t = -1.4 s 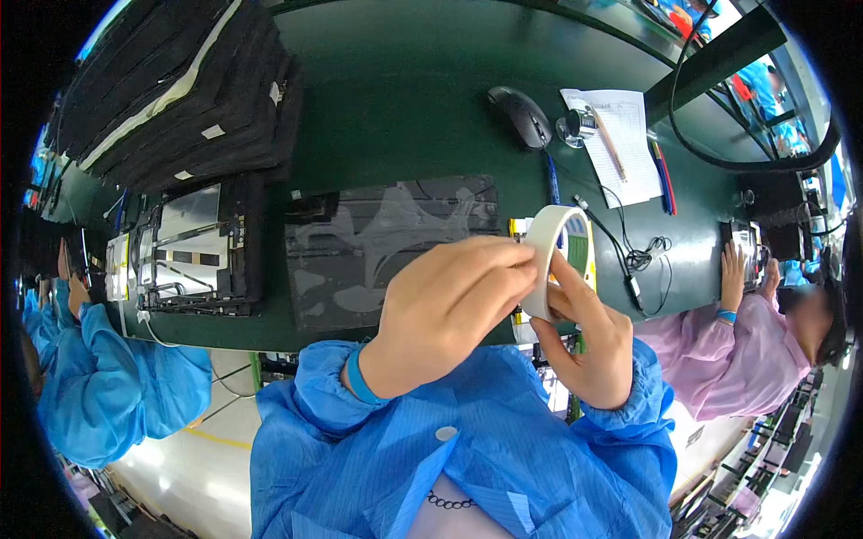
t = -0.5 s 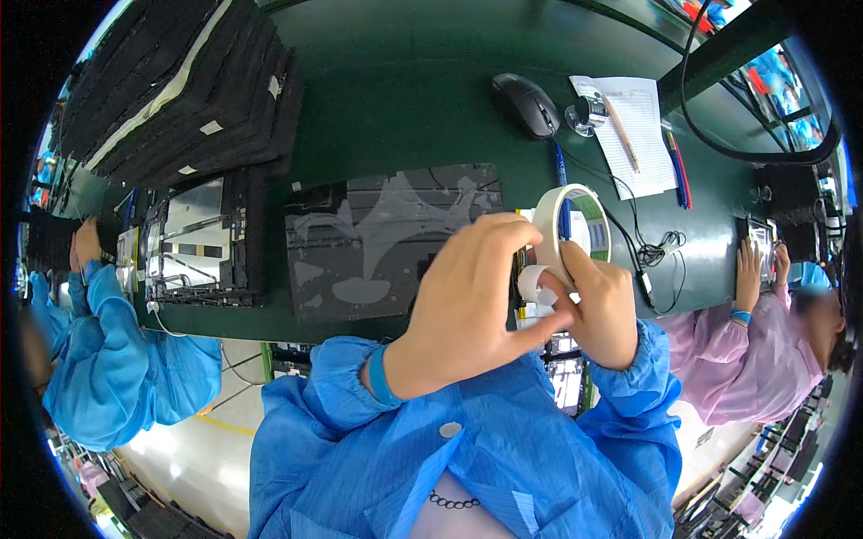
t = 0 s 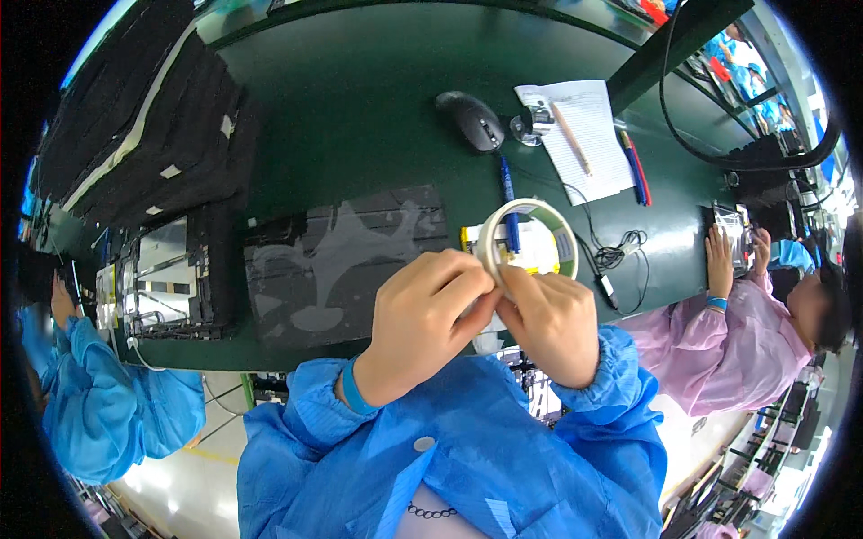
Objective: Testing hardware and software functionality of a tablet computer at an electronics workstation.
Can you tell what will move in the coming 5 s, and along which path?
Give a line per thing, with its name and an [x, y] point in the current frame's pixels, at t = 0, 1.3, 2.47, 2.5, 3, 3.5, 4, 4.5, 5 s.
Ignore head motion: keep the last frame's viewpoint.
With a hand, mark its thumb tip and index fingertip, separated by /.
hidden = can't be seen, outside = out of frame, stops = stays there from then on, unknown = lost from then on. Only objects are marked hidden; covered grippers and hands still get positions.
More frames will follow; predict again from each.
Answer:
white masking tape roll: [529, 247] [613, 166] stops
strip of masking tape: hidden [373, 287] [355, 294] stops
pale pink pen: [570, 137] hidden [374, 318] [371, 318] [365, 322] [373, 326] [374, 329] [380, 325] [384, 328]
left hand: [492, 293]/[482, 286] [353, 306]/[369, 271] [351, 368]/[348, 351] [354, 374]/[353, 360] [363, 383]/[362, 357] [358, 373]/[356, 353] stops
right hand: [494, 300]/[506, 285] [634, 141]/[624, 114] [348, 298]/[361, 290] [347, 297]/[359, 290] [351, 298]/[357, 297] [353, 304]/[361, 299] [354, 306]/[363, 304] [366, 302]/[372, 301] [369, 308]/[376, 305]

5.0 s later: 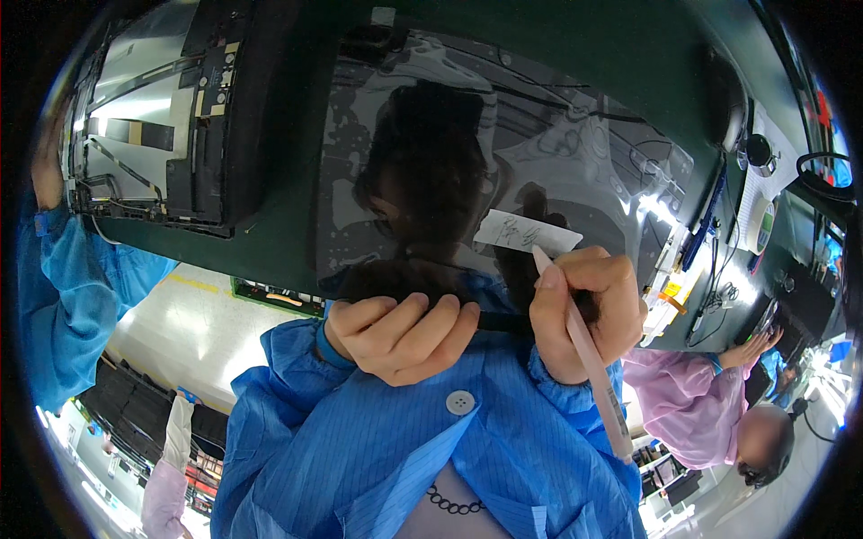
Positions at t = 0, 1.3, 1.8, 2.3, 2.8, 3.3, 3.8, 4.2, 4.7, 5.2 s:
strip of masking tape: [527, 234] [527, 234] [527, 234] [527, 234] [527, 234] [554, 275] [677, 517] hidden hidden hidden
tablet screen with bubbled film: [488, 178] [491, 180] [491, 182] [493, 181] [515, 172] [541, 187] [682, 277] hidden hidden hidden
pale pink pen: [584, 349] [606, 344] [608, 345] [610, 349] [650, 312] [668, 286] [770, 400] hidden hidden hidden
left hand: [463, 336]/[476, 309] [464, 342]/[473, 308] [465, 345]/[473, 309] [463, 348]/[474, 311] [429, 275]/[344, 196] [412, 311]/[320, 216] unknown
right hand: [535, 268]/[562, 282] [565, 262]/[588, 278] [561, 261]/[583, 281] [561, 272]/[583, 291] [679, 238]/[688, 228] [686, 252]/[701, 259] [761, 383]/[787, 316] unknown

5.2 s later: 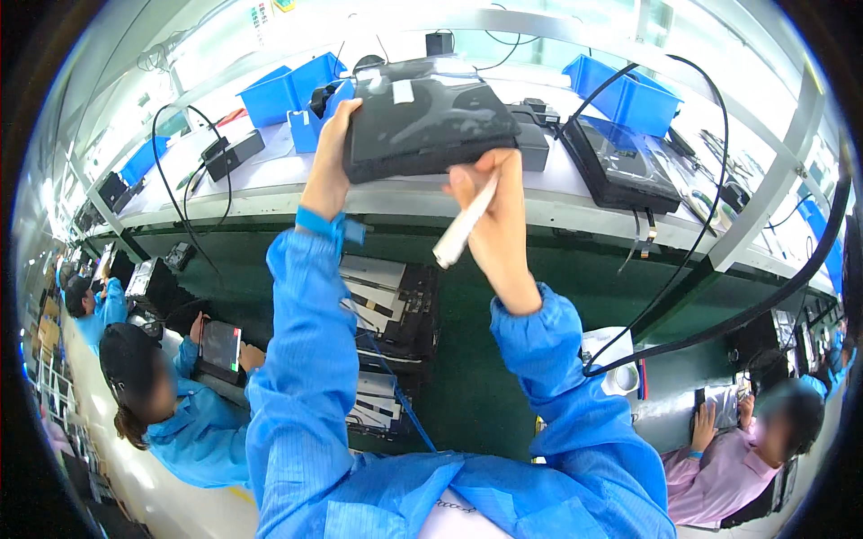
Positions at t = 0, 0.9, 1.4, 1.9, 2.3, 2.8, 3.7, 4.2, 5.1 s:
tablet screen with bubbled film: [426, 112] [468, 122] hidden hidden hidden hidden hidden hidden hidden
pale pink pen: [467, 220] [538, 427] [587, 386] [654, 366] [659, 374] [649, 389] [573, 382] [637, 353] [621, 364]
paper report form: [610, 358] [610, 358] [612, 354] [617, 358] [622, 356] [626, 364] [609, 369] [606, 377] [595, 377]
left hand: [355, 103]/[371, 102] [337, 159]/[326, 126] [534, 401]/[539, 389] [570, 380]/[574, 368] [605, 369]/[602, 354] [586, 362]/[594, 351] [565, 367]/[576, 351] [580, 380]/[585, 377] [574, 385]/[582, 379]
right hand: [452, 177]/[482, 170] [529, 414]/[536, 405] [596, 376]/[600, 366] [641, 360]/[645, 357] [643, 362]/[649, 359] [648, 369]/[654, 368] [579, 381]/[584, 369] [622, 340]/[613, 342] [599, 356]/[604, 363]

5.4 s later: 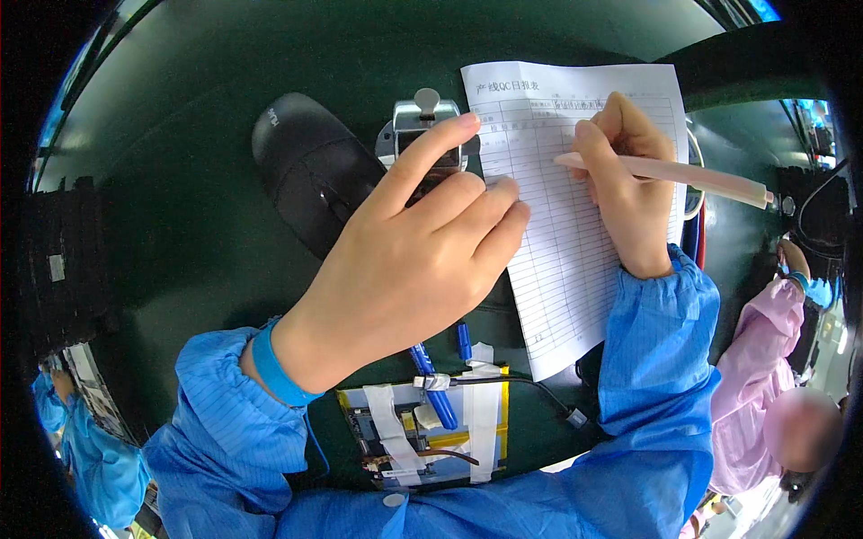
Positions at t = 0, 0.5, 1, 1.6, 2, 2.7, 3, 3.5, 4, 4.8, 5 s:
pale pink pen: [665, 172] [667, 170] [659, 169] [661, 161] [661, 163] [664, 158] [661, 155] [661, 163] [640, 162] [593, 183] [598, 193]
left hand: [485, 234]/[512, 212] [483, 231]/[512, 209] [483, 231]/[509, 211] [475, 223]/[513, 208] [475, 223]/[513, 208] [485, 222]/[513, 207] [485, 220]/[513, 205] [474, 225]/[508, 207] [480, 222]/[513, 204] [484, 207]/[537, 184] [455, 243]/[518, 203]
right hand: [576, 128]/[595, 158] [581, 124]/[596, 156] [573, 125]/[591, 154] [574, 115]/[581, 140] [575, 117]/[581, 145] [581, 112]/[593, 144] [575, 115]/[585, 144] [574, 113]/[593, 145] [542, 122]/[566, 147] [600, 148]/[587, 116] [572, 179]/[549, 137]

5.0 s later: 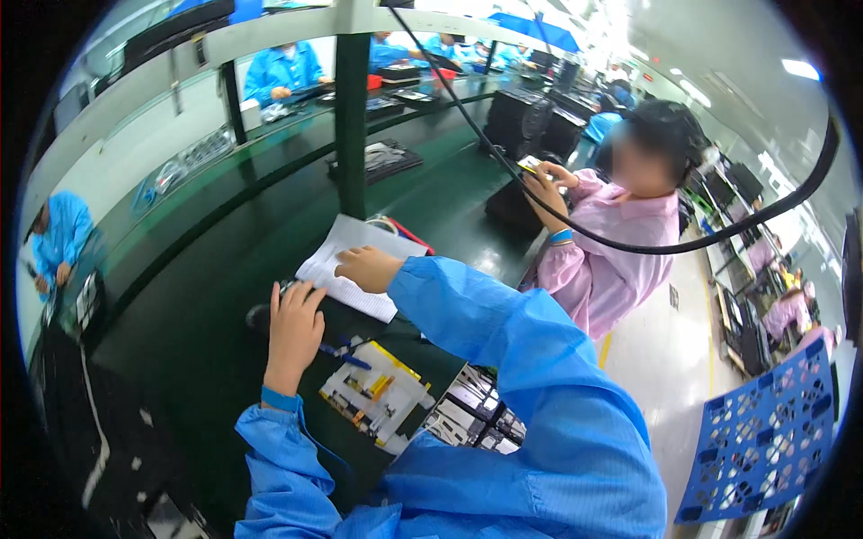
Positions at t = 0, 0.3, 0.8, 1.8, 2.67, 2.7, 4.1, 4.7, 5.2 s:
tablet screen with ribbon cables: [171, 534] [171, 534] [171, 534] outside [297, 500] [297, 501] [316, 476] [303, 491] [285, 499]
black foam pad: hidden hidden hidden outside [338, 513] [337, 513] hidden hidden hidden
left hand: [316, 313]/[321, 290] [227, 353]/[230, 335] outside outside outside outside/[244, 538] [283, 314]/[265, 283] [254, 527]/[244, 525] [225, 519]/[234, 508]
right hand: [355, 279]/[336, 275] [368, 444]/[341, 436] outside [236, 524]/[207, 489] [357, 469]/[318, 445] [346, 477]/[305, 456] [370, 449]/[345, 437] [370, 430]/[347, 425] [359, 432]/[339, 427]

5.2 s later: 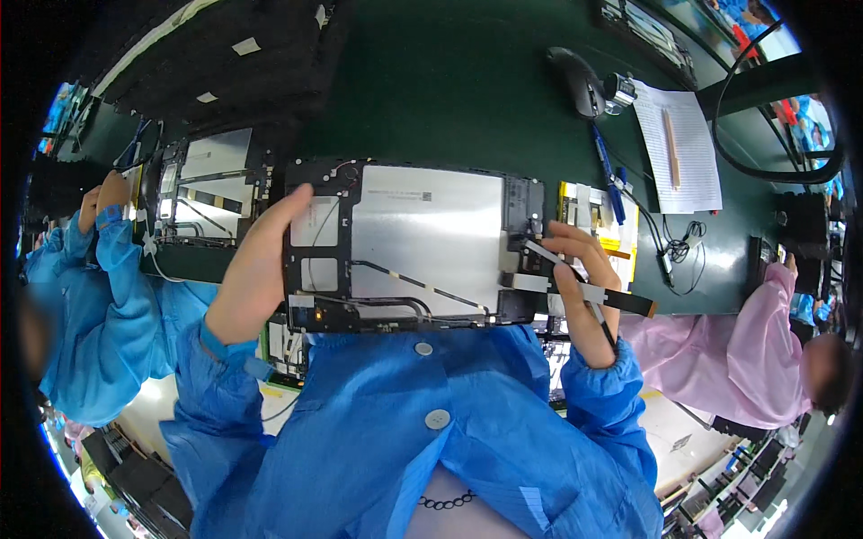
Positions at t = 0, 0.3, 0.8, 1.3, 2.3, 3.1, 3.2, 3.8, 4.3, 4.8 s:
tablet screen with ribbon cables: [418, 245] [388, 185] [478, 275] [455, 240] [427, 237] [423, 240] [423, 240] [427, 236] [425, 238] [449, 230]
left hand: [298, 195]/[322, 191] [201, 171]/[212, 159] [317, 421]/[318, 444] [311, 264]/[365, 254] [541, 215]/[532, 209] [533, 228]/[522, 230] [532, 228]/[522, 230] [535, 229]/[526, 230] [535, 228]/[529, 226] [568, 277]/[573, 268]
right hand: [560, 266]/[551, 241] [552, 340]/[520, 314] [679, 197]/[597, 183] [562, 265]/[569, 218] [603, 266]/[602, 250] [589, 252]/[590, 233] [589, 252]/[588, 234] [579, 258]/[581, 240] [567, 260]/[567, 240] [590, 283]/[594, 276]

